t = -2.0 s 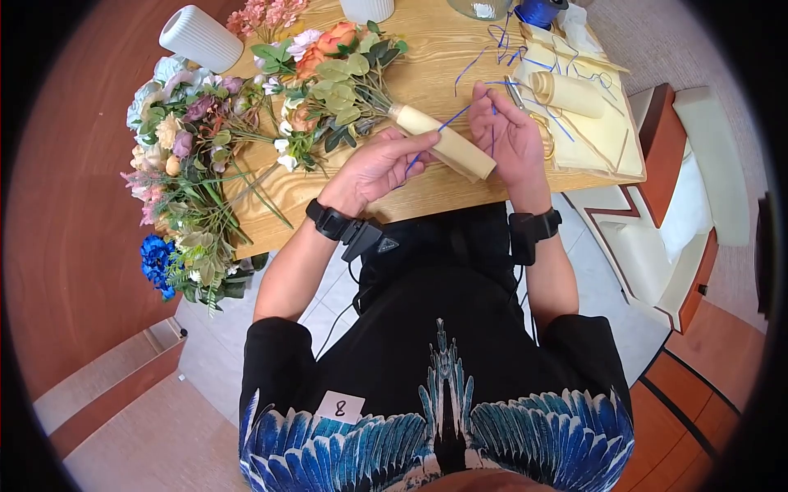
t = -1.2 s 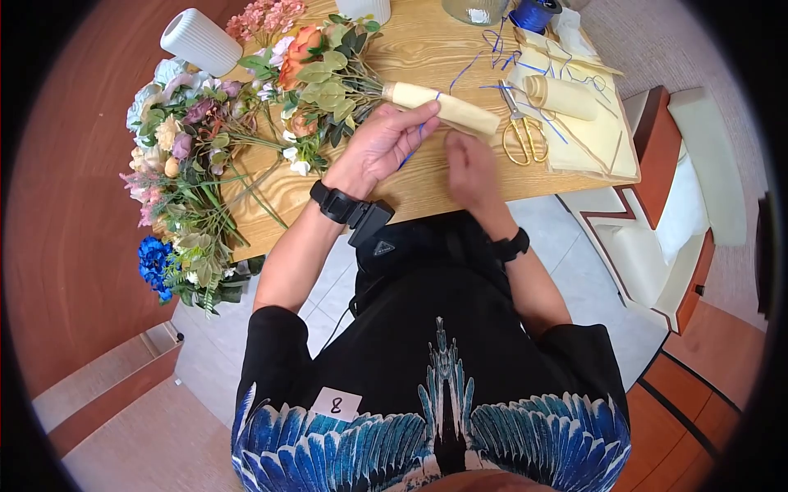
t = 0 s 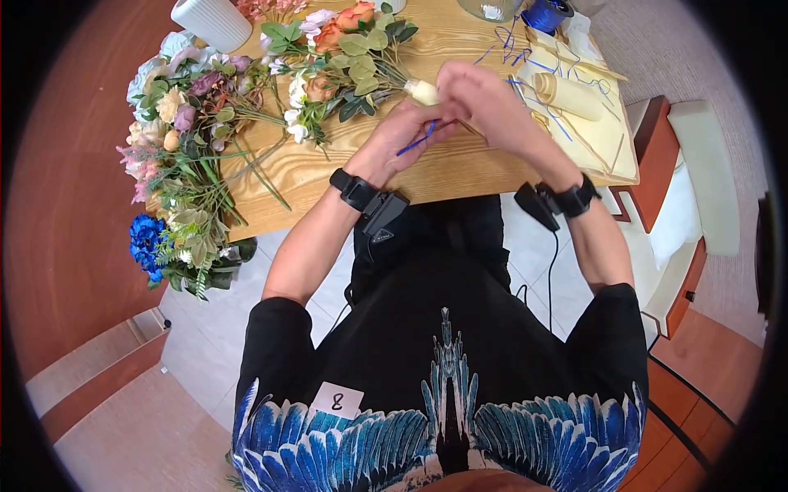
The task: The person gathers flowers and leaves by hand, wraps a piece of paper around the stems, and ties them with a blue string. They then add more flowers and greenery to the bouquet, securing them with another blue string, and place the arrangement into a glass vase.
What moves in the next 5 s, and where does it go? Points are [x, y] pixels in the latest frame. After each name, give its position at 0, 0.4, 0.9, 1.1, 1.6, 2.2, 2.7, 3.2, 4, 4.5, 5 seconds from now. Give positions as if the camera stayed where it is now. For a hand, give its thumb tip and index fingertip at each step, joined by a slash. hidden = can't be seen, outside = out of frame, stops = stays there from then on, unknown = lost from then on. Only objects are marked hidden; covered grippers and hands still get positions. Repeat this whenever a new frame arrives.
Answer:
blue string: [430, 129] [430, 125] [434, 125] [432, 123] [450, 119] [448, 114] [450, 102] [447, 105] [440, 118] stops
left hand: [444, 105]/[452, 105] [445, 106]/[455, 104] [444, 102]/[453, 103] [444, 100]/[455, 104] [446, 106]/[455, 106] [443, 103]/[450, 107] [446, 102]/[451, 100] [449, 87]/[454, 87] [434, 110]/[439, 107] [435, 112]/[440, 113] [433, 111]/[441, 113]
right hand: [448, 83]/[450, 99] [449, 65]/[453, 77] [460, 61]/[458, 71] [457, 58]/[458, 68] [452, 61]/[449, 71] [479, 58]/[480, 68] [493, 82]/[490, 93] [460, 132]/[457, 135] [432, 102]/[431, 110] [452, 66]/[452, 77] [462, 72]/[462, 80]

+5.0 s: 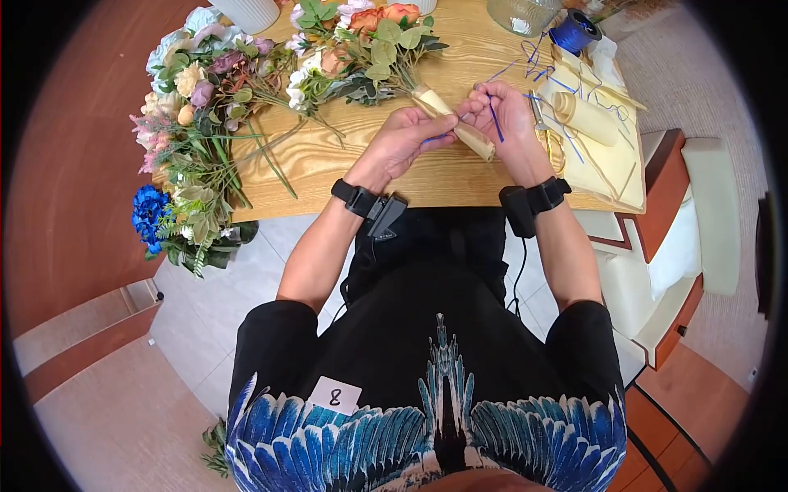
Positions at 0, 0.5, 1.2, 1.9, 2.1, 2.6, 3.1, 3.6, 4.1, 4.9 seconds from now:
paper-wrapped flower bouquet: [379, 53] [382, 53] [376, 67] [378, 62] [377, 64] [373, 67] [369, 59] [356, 46] [393, 48] [391, 58]
blue string: [452, 129] [453, 124] [431, 143] [435, 138] [432, 141] [435, 144] [439, 134] [418, 113] [455, 124] [440, 132]
left hand: [451, 117]/[459, 120] [445, 126]/[449, 123] [424, 150]/[424, 152] [415, 130]/[431, 141] [408, 132]/[425, 143] [413, 142]/[424, 155] [410, 136]/[426, 149] [389, 113]/[412, 126] [445, 121]/[458, 134] [432, 132]/[445, 137]
right hand: [484, 82]/[483, 90] [478, 90]/[476, 98] [461, 108]/[457, 116] [463, 104]/[459, 116] [463, 105]/[461, 116] [460, 96]/[460, 109] [474, 97]/[470, 108] [447, 138]/[440, 126] [438, 165]/[438, 162] [454, 147]/[445, 141]

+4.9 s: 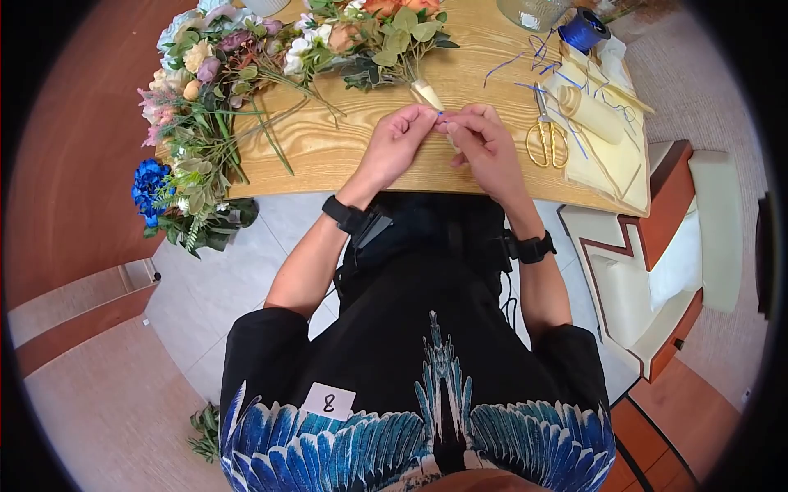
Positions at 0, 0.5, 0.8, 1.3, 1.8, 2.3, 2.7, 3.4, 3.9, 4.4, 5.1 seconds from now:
paper-wrapped flower bouquet: [394, 39] [386, 43] [378, 45] [378, 47] [374, 48] [374, 47] [372, 47] stops
blue string: [440, 113] [432, 121] [432, 123] [422, 123] [419, 127] [411, 121] [411, 127] [416, 126] stops
left hand: [431, 113]/[445, 119] [424, 119]/[431, 121] [419, 120]/[421, 126] [416, 128]/[417, 130] [414, 131]/[411, 131] [412, 130]/[410, 122] [413, 131]/[411, 126] [412, 129]/[409, 123] [414, 130]/[413, 123] [412, 132]/[409, 125] [414, 132]/[413, 132]
right hand: [453, 127]/[444, 122] [448, 125]/[434, 128] [442, 125]/[429, 130] [434, 120]/[424, 130] [427, 118]/[423, 127] [425, 118]/[418, 125] [424, 118]/[417, 124] [423, 111]/[416, 114] [420, 115]/[418, 113] [443, 115]/[450, 97] [423, 138]/[429, 134]

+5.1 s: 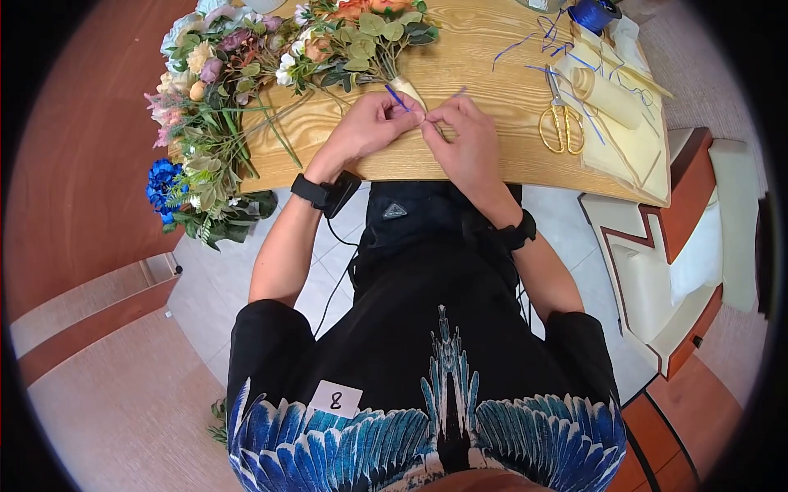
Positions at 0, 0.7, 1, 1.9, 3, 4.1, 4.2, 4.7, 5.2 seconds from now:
blue string: [422, 114] [428, 120] [427, 114] [433, 118] [427, 121] [438, 106] [439, 110] [429, 108] [433, 112]
right hand: [428, 126]/[435, 122] [452, 122]/[449, 127] [461, 93]/[449, 103] [463, 77]/[462, 85] [458, 67]/[459, 80] [462, 107]/[458, 106] [454, 101]/[452, 99] [446, 119]/[444, 107] [452, 114]/[452, 112]

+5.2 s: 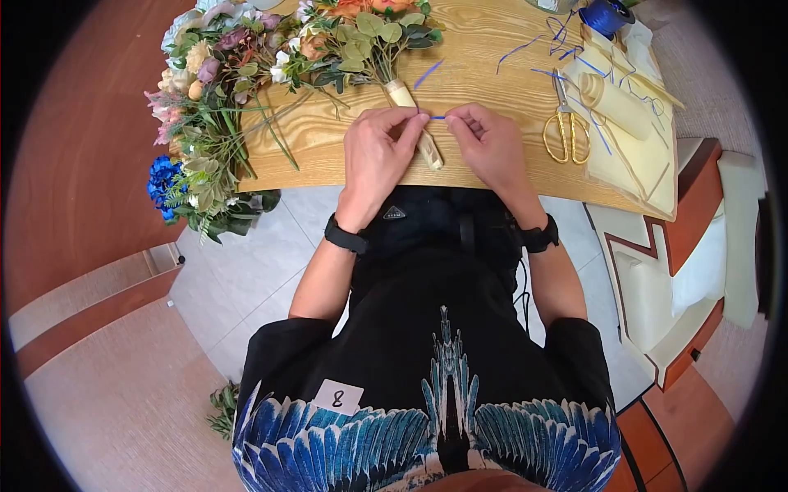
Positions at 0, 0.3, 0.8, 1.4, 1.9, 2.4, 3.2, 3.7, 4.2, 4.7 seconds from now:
blue string: [431, 117] [428, 120] [425, 118] [425, 119] [425, 120] [420, 120] [419, 123] [421, 123] [423, 123] [417, 127]
left hand: [420, 119]/[416, 116] [418, 118]/[415, 110] [417, 118]/[402, 113] [416, 121]/[416, 112] [418, 124]/[415, 116] [416, 122]/[413, 117] [412, 126]/[409, 119] [415, 130]/[410, 123] [416, 130]/[410, 124] [392, 139]/[389, 134]
right hand: [451, 120]/[451, 118] [455, 121]/[454, 113] [428, 121]/[427, 117] [431, 122]/[432, 118] [432, 123]/[435, 120] [430, 122]/[432, 115] [427, 117]/[430, 117] [426, 119]/[428, 121] [426, 118]/[428, 124] [440, 119]/[442, 118]

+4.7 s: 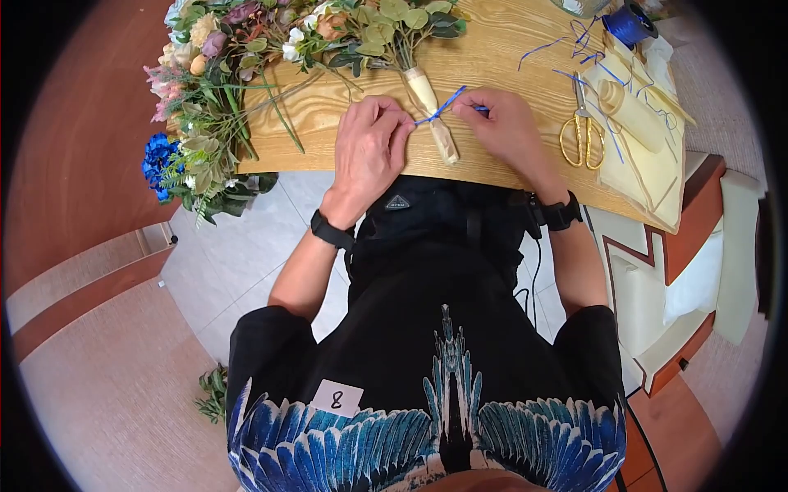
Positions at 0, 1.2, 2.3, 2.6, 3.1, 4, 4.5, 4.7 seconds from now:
paper-wrapped flower bouquet: [387, 27] [378, 15] outside outside [543, 27] [530, 28] [536, 23] outside
blue string: [435, 117] [439, 116] [480, 164] [461, 147] [481, 178] hidden hidden [491, 124]
left hand: [408, 127]/[405, 122] [407, 73]/[403, 75] [469, 122]/[473, 103] [461, 125]/[463, 86] [479, 154]/[484, 118] [460, 128]/[464, 90] [460, 110]/[465, 81] [463, 103]/[466, 86]
right hand: [459, 111]/[460, 110] [410, 56]/[416, 57] [506, 123]/[516, 76] unknown

